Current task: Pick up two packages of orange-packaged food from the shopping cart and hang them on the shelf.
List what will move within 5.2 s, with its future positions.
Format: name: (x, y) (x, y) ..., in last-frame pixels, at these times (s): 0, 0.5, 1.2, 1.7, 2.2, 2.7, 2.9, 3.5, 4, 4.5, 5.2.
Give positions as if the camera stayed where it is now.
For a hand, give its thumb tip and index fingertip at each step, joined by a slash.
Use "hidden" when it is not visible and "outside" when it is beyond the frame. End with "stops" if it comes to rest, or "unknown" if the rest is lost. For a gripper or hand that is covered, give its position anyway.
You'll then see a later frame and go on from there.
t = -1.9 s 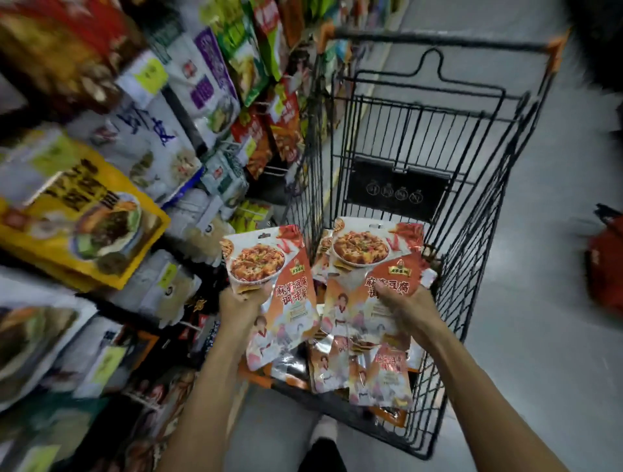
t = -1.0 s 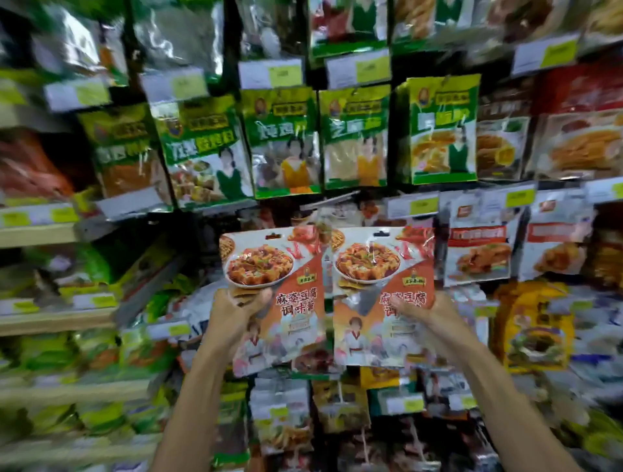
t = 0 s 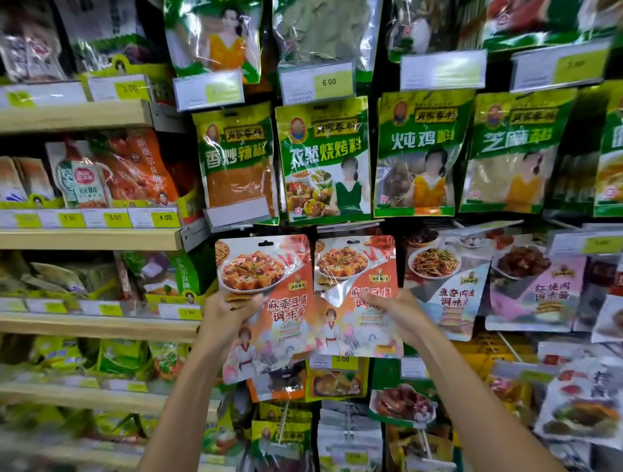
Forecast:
orange mapo tofu sauce packet: (267, 306) (289, 313) (347, 313) (349, 298) (356, 292) (357, 276) (347, 271) (342, 280) stops
orange mapo tofu sauce packet: (357, 296) (360, 285) (365, 240) hidden hidden hidden hidden hidden hidden hidden hidden
left hand: (264, 296)/(261, 292) (285, 306)/(283, 302) (288, 242)/(288, 246) (308, 83)/(302, 54) (316, 92)/(311, 62) (313, 91)/(312, 56) (320, 113)/(320, 86) outside outside outside outside
right hand: (357, 293)/(366, 292) (373, 294)/(379, 289) (363, 298)/(362, 301) (365, 277)/(364, 282) (370, 273)/(370, 282) (376, 265)/(378, 273) (383, 264)/(391, 257) outside outside outside outside

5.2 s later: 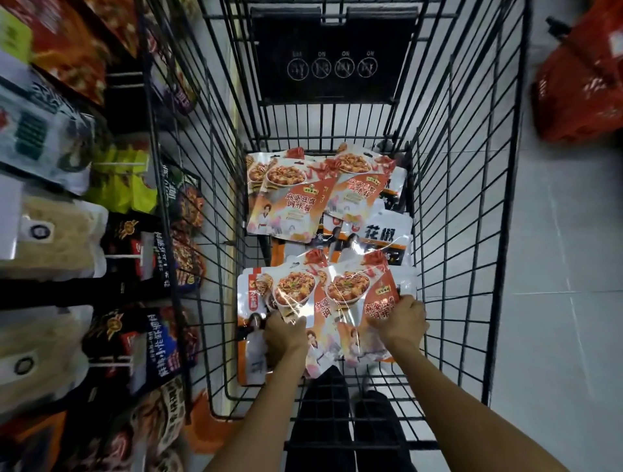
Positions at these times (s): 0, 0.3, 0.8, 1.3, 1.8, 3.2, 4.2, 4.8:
orange mapo tofu sauce packet: (304, 313) (313, 308) (300, 314) (175, 432) hidden hidden hidden hidden
orange mapo tofu sauce packet: (362, 307) (363, 307) (372, 309) (361, 358) hidden hidden hidden hidden
left hand: (304, 318)/(285, 314) (318, 301)/(302, 297) (304, 306)/(283, 309) (170, 417)/(171, 433) unknown
right hand: (367, 316)/(403, 302) (368, 317)/(385, 310) (373, 309)/(381, 309) (377, 351)/(364, 324) unknown

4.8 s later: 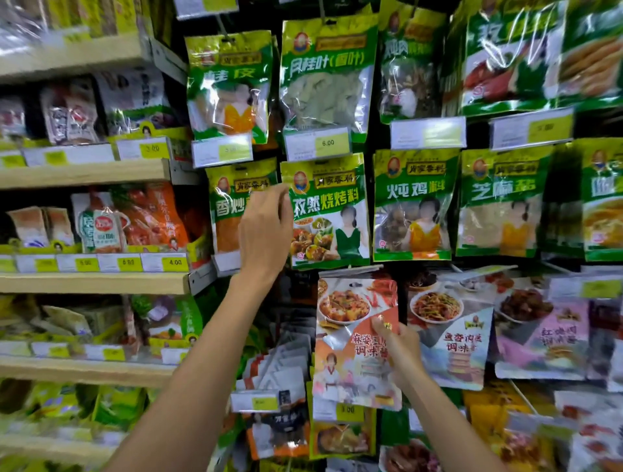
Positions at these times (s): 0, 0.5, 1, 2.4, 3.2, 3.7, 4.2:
orange mapo tofu sauce packet: (357, 342) (360, 335) (357, 324) hidden hidden hidden hidden
left hand: (283, 194)/(283, 185) (324, 141)/(319, 121) (317, 150)/(312, 125) outside outside outside outside
right hand: (373, 319)/(374, 325) (373, 319)/(373, 323) (370, 304)/(374, 313) outside outside outside outside

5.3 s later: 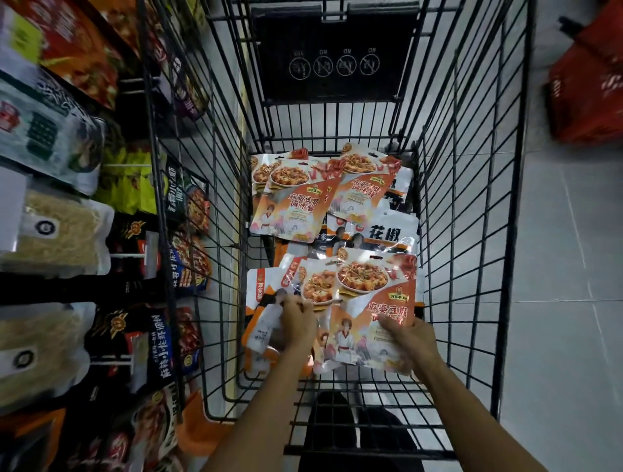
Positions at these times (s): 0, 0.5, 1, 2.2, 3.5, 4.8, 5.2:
orange mapo tofu sauce packet: (374, 308) (372, 309) (349, 268) hidden hidden hidden hidden
orange mapo tofu sauce packet: (319, 309) (305, 307) (178, 318) hidden hidden hidden hidden
left hand: (306, 300)/(308, 299) (308, 301)/(294, 296) (181, 285)/(176, 280) unknown
right hand: (378, 319)/(385, 322) (373, 318)/(378, 318) (358, 279)/(372, 288) unknown

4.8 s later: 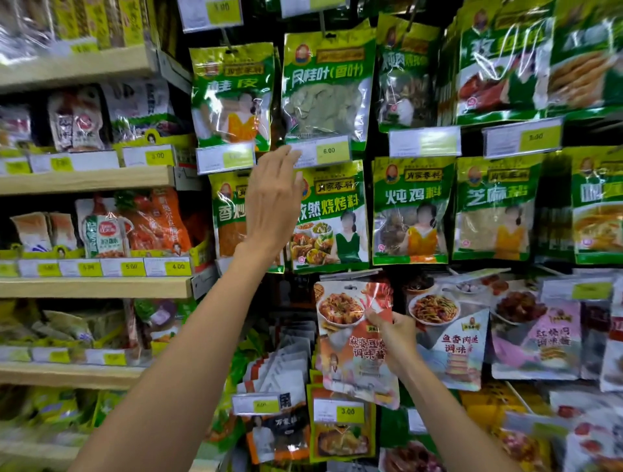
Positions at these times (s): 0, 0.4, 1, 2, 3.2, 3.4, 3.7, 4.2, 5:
orange mapo tofu sauce packet: (357, 342) (359, 334) (355, 323) (368, 316) stops
left hand: (295, 173)/(292, 152) (314, 160)/(309, 136) (319, 156)/(311, 132) (475, 343)/(469, 334) outside outside outside outside outside
right hand: (364, 310)/(375, 325) (366, 309)/(368, 324) (369, 298)/(370, 316) (571, 424)/(559, 421) unknown

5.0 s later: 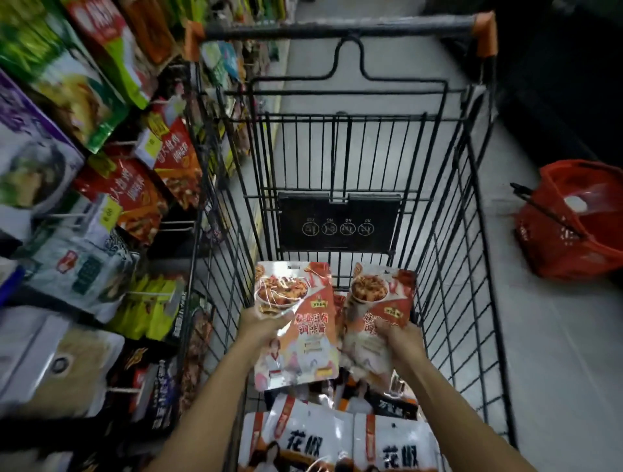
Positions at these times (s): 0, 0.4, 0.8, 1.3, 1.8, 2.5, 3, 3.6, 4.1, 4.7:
orange mapo tofu sauce packet: (296, 323) (241, 353) hidden hidden hidden hidden hidden hidden hidden hidden
orange mapo tofu sauce packet: (378, 321) (401, 319) hidden hidden hidden hidden hidden hidden hidden hidden
left hand: (296, 316)/(271, 307) (239, 345)/(214, 339) unknown
right hand: (373, 325)/(376, 324) (390, 311)/(395, 308) unknown

